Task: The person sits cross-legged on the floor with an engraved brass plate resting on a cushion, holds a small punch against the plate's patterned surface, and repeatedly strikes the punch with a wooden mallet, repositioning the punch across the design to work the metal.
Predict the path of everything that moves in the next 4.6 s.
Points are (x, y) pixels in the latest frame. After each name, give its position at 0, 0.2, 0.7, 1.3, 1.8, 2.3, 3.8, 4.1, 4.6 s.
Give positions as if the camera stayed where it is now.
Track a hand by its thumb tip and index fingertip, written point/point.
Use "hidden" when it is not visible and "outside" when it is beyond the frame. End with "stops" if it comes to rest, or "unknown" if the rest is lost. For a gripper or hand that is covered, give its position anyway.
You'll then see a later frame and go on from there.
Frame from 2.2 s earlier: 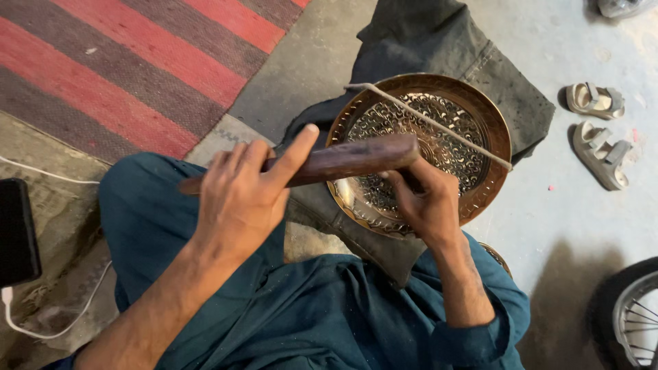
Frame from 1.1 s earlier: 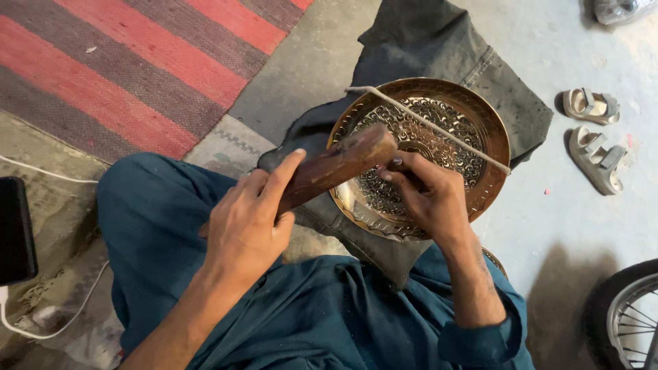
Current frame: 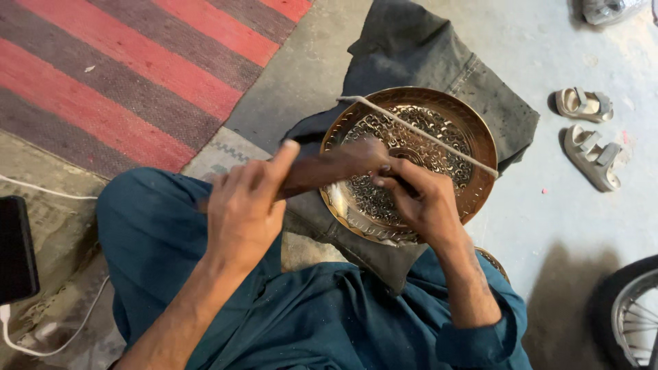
wooden mallet: (298, 177) (295, 177) (244, 174) (293, 192) (286, 184) (298, 180) (304, 160) (309, 167) (298, 169)
small metal punch with red tip: (382, 170) (384, 169) (446, 162) (391, 163) (390, 172) hidden (390, 172) (391, 173) hidden
left hand: (281, 195)/(290, 144) (277, 190)/(294, 141) (277, 224)/(254, 185) (283, 235)/(275, 177) (265, 213)/(285, 147) (272, 182)/(312, 137) (283, 193)/(291, 123) (282, 187)/(310, 128) (274, 180)/(303, 129)
right hand: (380, 179)/(379, 162) (382, 178)/(382, 159) (436, 171)/(441, 152) (386, 173)/(386, 159) (380, 181)/(386, 164) (388, 184)/(392, 169) (384, 182)/(390, 167) stops

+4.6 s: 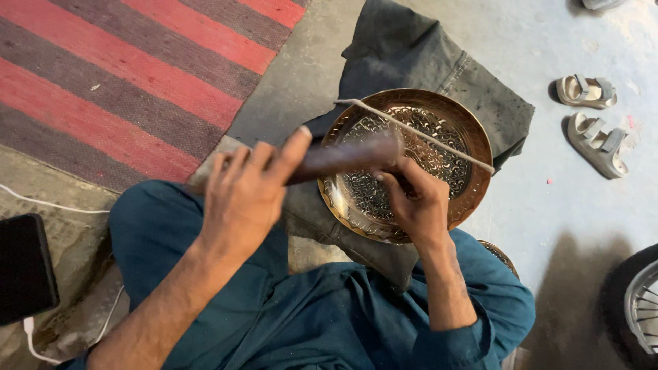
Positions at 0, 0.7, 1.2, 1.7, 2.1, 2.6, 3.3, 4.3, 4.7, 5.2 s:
wooden mallet: (300, 166) (290, 168) (294, 172) (299, 167) (315, 169) (323, 159) (318, 174) (318, 174) (308, 184) (312, 186)
small metal punch with red tip: hidden hidden (403, 165) (397, 170) (396, 172) (396, 174) (395, 175) (393, 179) stops
left hand: (278, 179)/(302, 130) (270, 172)/(301, 134) (280, 212)/(279, 152) (278, 187)/(304, 130) (295, 178)/(325, 129) (299, 182)/(315, 119) (296, 195)/(320, 141) (295, 195)/(307, 141) (289, 188)/(317, 150) (294, 199)/(314, 154)
right hand: (381, 174)/(383, 162) (385, 176)/(386, 157) (395, 174)/(398, 159) (392, 178)/(397, 159) (390, 181)/(397, 165) (392, 182)/(397, 167) (391, 187)/(396, 173) (390, 190)/(392, 174) stops

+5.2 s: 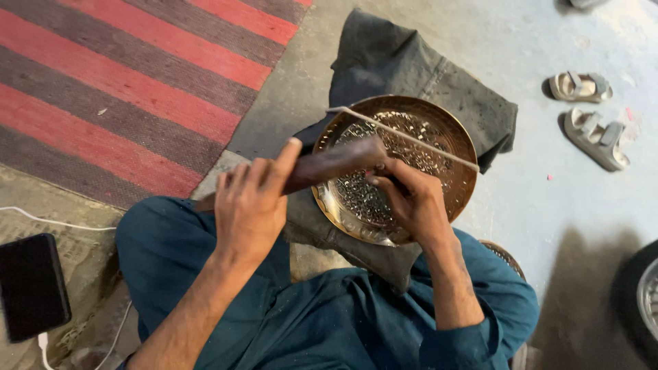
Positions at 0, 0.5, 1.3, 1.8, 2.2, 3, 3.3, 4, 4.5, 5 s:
wooden mallet: (296, 175) (304, 178) (304, 182) (304, 194) (314, 191) (316, 203) (310, 210) (293, 307) (314, 301) (314, 293)
small metal punch with red tip: (377, 169) (376, 171) (378, 174) (381, 176) (383, 178) (388, 184) (439, 173) (557, 147) (534, 152) (526, 147)
left hand: (281, 190)/(294, 142) (294, 207)/(296, 153) (294, 209)/(289, 155) (288, 213)/(302, 165) (299, 219)/(302, 169) (299, 221)/(298, 177) (294, 232)/(306, 183) (287, 347)/(272, 289) (316, 335)/(299, 281) (301, 236)/(295, 231)
right hand: (375, 177)/(374, 164) (376, 183)/(375, 170) (382, 188)/(376, 168) (383, 190)/(378, 171) (385, 191)/(381, 176) (390, 199)/(383, 179) (393, 202)/(384, 179) (565, 141)/(575, 135) (530, 162)/(523, 156) (513, 178)/(510, 163)

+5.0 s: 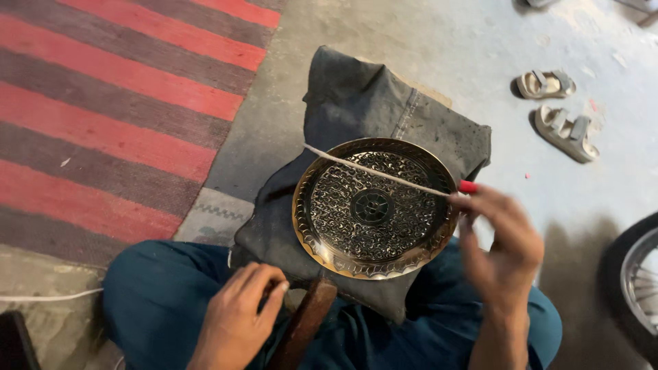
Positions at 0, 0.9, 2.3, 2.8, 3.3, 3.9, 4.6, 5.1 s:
wooden mallet: (298, 339) (253, 358) outside outside outside outside (357, 364) outside
small metal punch with red tip: (475, 189) (388, 260) hidden (431, 334) hidden hidden (442, 343) (554, 368)
left hand: (281, 284)/(275, 280) outside/(253, 353) (314, 369)/(388, 344) outside/(386, 344) outside/(383, 356) outside/(372, 349) outside/(376, 352) outside/(380, 368)
right hand: (467, 218)/(463, 204) (382, 270)/(387, 256) (425, 329)/(433, 318) (429, 335)/(435, 325) (433, 340)/(439, 331) (432, 341)/(438, 325) (440, 349)/(442, 333) (441, 354)/(446, 337)

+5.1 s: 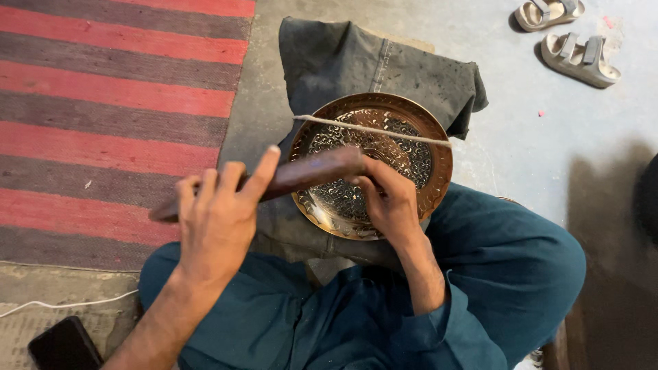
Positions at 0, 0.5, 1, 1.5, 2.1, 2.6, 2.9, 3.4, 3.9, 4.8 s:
wooden mallet: (262, 185) (288, 289) (305, 290) (305, 290) (305, 290) (305, 290) (305, 290) (305, 290) (305, 290) (247, 253)
small metal punch with red tip: (424, 154) (518, 133) (476, 145) (496, 125) (496, 117) (496, 111) (496, 108) (482, 13) (459, 191) (332, 176)
beige cord: (373, 129) (373, 129) (373, 129) (373, 129) (390, 135) (390, 149) (382, 154) stops
left hand: (256, 198)/(269, 144) (303, 314)/(281, 270) (307, 215)/(294, 194) (325, 147)/(322, 130) (322, 79)/(323, 88) (314, 95)/(315, 96) (311, 155)/(309, 144) (535, 307)/(581, 316) (291, 279)/(271, 250) (258, 277)/(242, 240)
right hand: (357, 178)/(354, 160) (523, 132)/(520, 122) (473, 156)/(459, 147) (486, 128)/(477, 125) (479, 119)/(471, 131) (473, 117)/(463, 144) (511, 94)/(497, 121) (482, 18)/(493, 12) (458, 204)/(454, 190) (327, 185)/(326, 172)

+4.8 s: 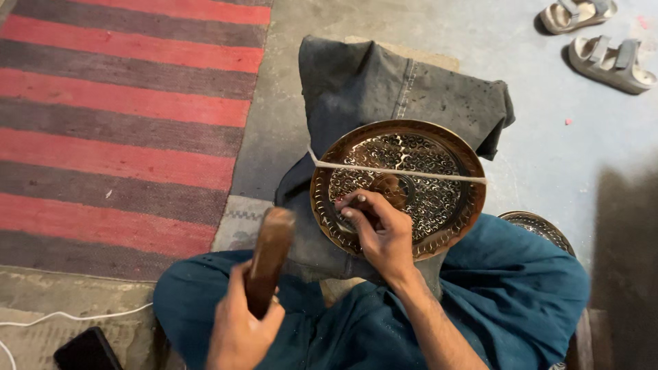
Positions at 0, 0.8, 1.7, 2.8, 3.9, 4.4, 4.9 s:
wooden mallet: (263, 275) (267, 211) (279, 209) (275, 206) (251, 219) (255, 234) (265, 249)
small metal punch with red tip: (352, 201) (359, 203) (354, 209) (352, 213) hidden (352, 217) (353, 223)
left hand: (274, 301)/(258, 262) (258, 234)/(285, 171) (264, 234)/(277, 174) (257, 229)/(266, 172) (240, 220)/(276, 183) (248, 275)/(238, 218) (250, 278)/(259, 223)
right hand: (346, 211)/(345, 198) (354, 213)/(355, 197) (352, 218)/(352, 206) (352, 221)/(350, 206) (354, 223)/(353, 205) (351, 228)/(349, 218) (353, 232)/(353, 218)

